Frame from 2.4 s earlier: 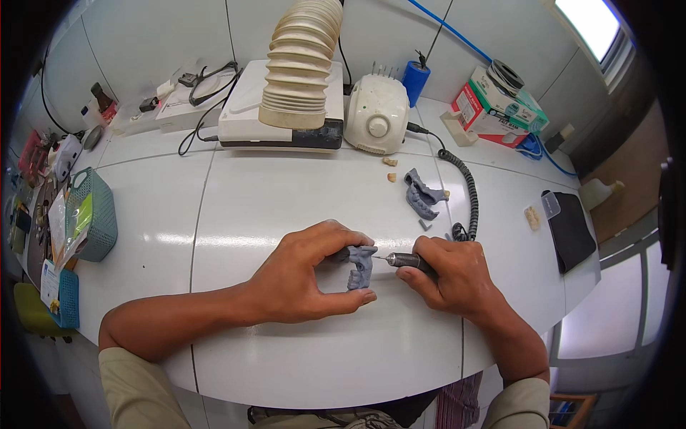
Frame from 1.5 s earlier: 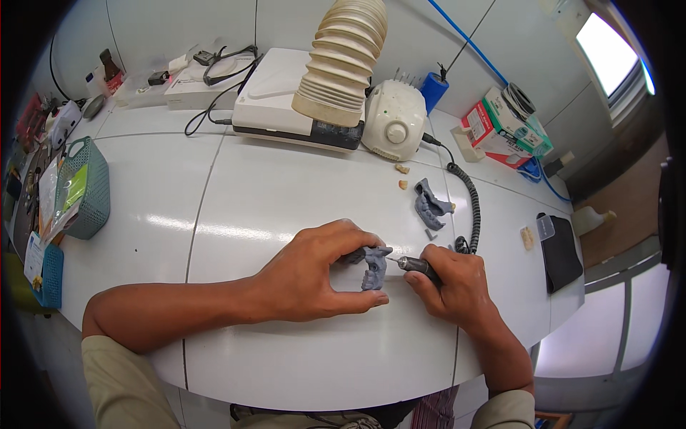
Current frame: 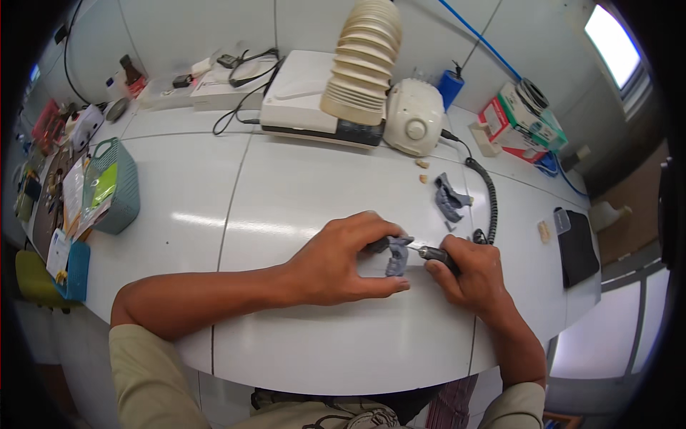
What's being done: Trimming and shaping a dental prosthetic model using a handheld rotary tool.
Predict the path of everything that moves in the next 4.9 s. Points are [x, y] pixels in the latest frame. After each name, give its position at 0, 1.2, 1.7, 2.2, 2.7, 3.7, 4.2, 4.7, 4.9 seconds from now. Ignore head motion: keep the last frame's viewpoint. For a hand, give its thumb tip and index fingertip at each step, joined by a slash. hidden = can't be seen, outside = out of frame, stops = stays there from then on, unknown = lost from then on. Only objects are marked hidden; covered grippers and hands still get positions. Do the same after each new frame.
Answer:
gray dental model: [397, 254] hidden hidden hidden [367, 199] [389, 231] stops
corded rotary handpiece: [437, 254] [493, 245] [503, 244] [512, 244] [451, 220] [429, 240] stops
left hand: [402, 293]/[404, 242] [416, 204]/[422, 202] [430, 207]/[438, 210] [407, 214]/[419, 194] [376, 219]/[375, 191] [396, 263]/[387, 222] [397, 264]/[388, 223] [405, 264]/[386, 226] [405, 264]/[386, 226]
right hand: [427, 264]/[448, 260] [477, 250]/[500, 261] [512, 239]/[515, 253] [491, 248]/[513, 256] [429, 231]/[458, 213] [415, 247]/[437, 244] stops

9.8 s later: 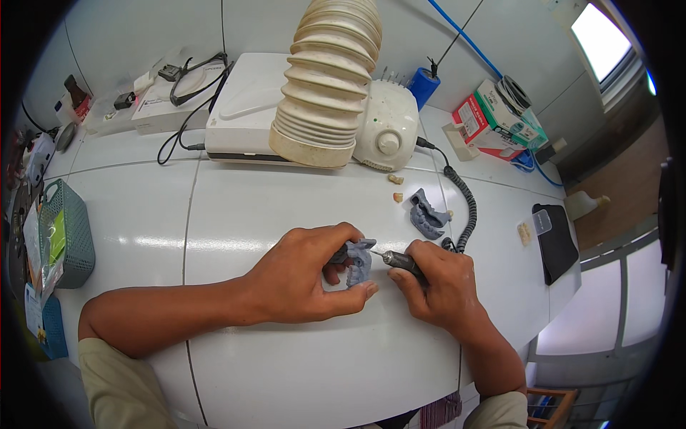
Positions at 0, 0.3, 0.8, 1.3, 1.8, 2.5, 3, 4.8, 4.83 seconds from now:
corded rotary handpiece: [403, 262] [402, 261] [404, 261] [405, 262] [406, 262] [419, 259] [412, 270] [410, 276] [410, 276]
left hand: [366, 297]/[356, 252] [366, 297]/[356, 252] [373, 299]/[353, 254] [373, 303]/[355, 250] [373, 299]/[357, 249] [365, 290]/[359, 242] [350, 284]/[382, 234] [345, 293]/[382, 254] [346, 292]/[382, 254]
right hand: [387, 271]/[411, 266] [387, 271]/[411, 266] [389, 271]/[412, 265] [389, 271]/[412, 265] [390, 271]/[411, 264] [400, 267]/[420, 266] [391, 282]/[419, 272] stops

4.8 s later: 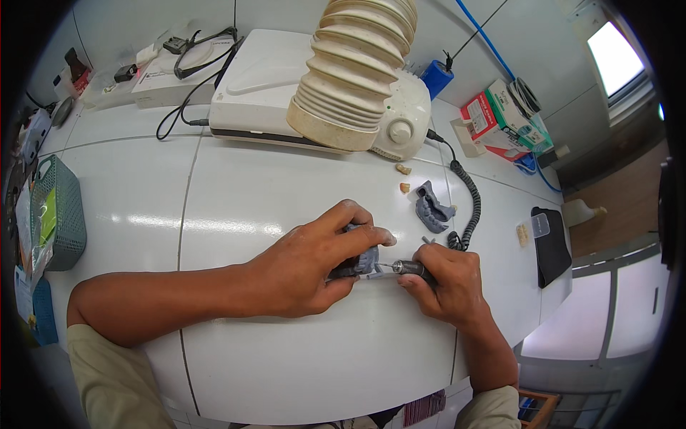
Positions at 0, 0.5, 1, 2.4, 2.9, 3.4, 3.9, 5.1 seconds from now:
gray dental model: [362, 257] [364, 260] [365, 261] [365, 261] [365, 263] [365, 263] [368, 266] [369, 270]
left hand: [348, 282]/[388, 244] [350, 284]/[389, 243] [352, 284]/[391, 245] [349, 285]/[392, 244] [346, 285]/[393, 244] [342, 284]/[398, 245] [341, 286]/[406, 248] [343, 287]/[398, 262]
right hand: [392, 278]/[423, 271] [392, 280]/[422, 271] [391, 281]/[423, 272] [392, 282]/[423, 273] [391, 283]/[422, 273] [392, 287]/[422, 275] [393, 290]/[422, 276] [395, 294]/[423, 278]

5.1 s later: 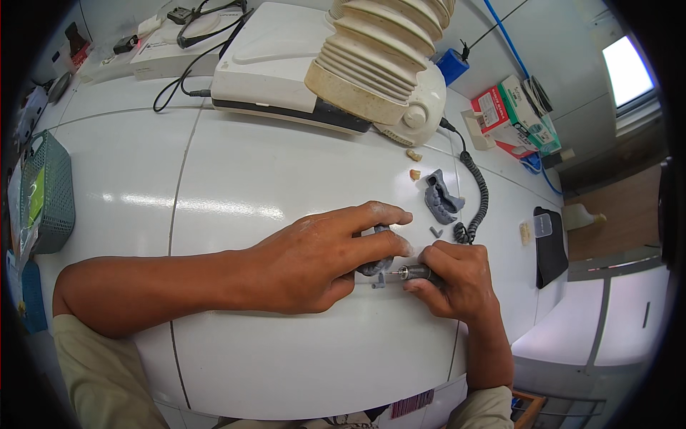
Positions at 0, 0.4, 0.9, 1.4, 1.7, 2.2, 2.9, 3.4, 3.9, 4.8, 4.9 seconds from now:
left hand: [346, 276]/[406, 252] [350, 273]/[392, 251] [349, 275]/[392, 252] [347, 275]/[392, 253] [347, 275]/[393, 253] [345, 276]/[403, 250] [345, 278]/[401, 251] [348, 281]/[388, 252] [349, 277]/[385, 243] stops

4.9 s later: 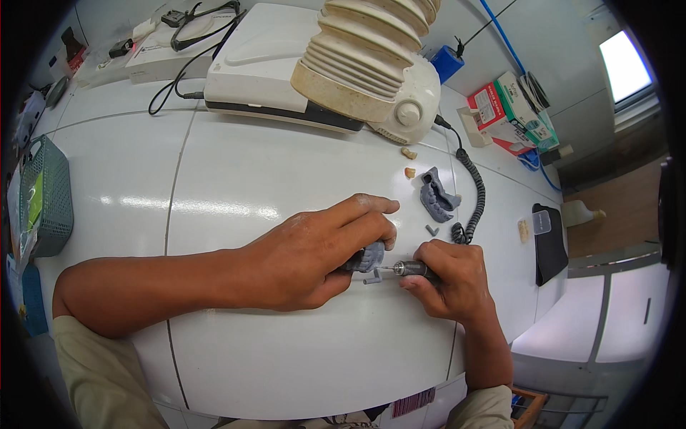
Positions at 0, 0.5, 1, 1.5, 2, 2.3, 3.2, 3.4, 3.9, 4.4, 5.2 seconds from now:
left hand: [344, 276]/[381, 245] [343, 276]/[384, 248] [343, 274]/[387, 252] [341, 272]/[389, 251] [340, 270]/[401, 245] [340, 271]/[401, 242] [341, 271]/[395, 244] stops

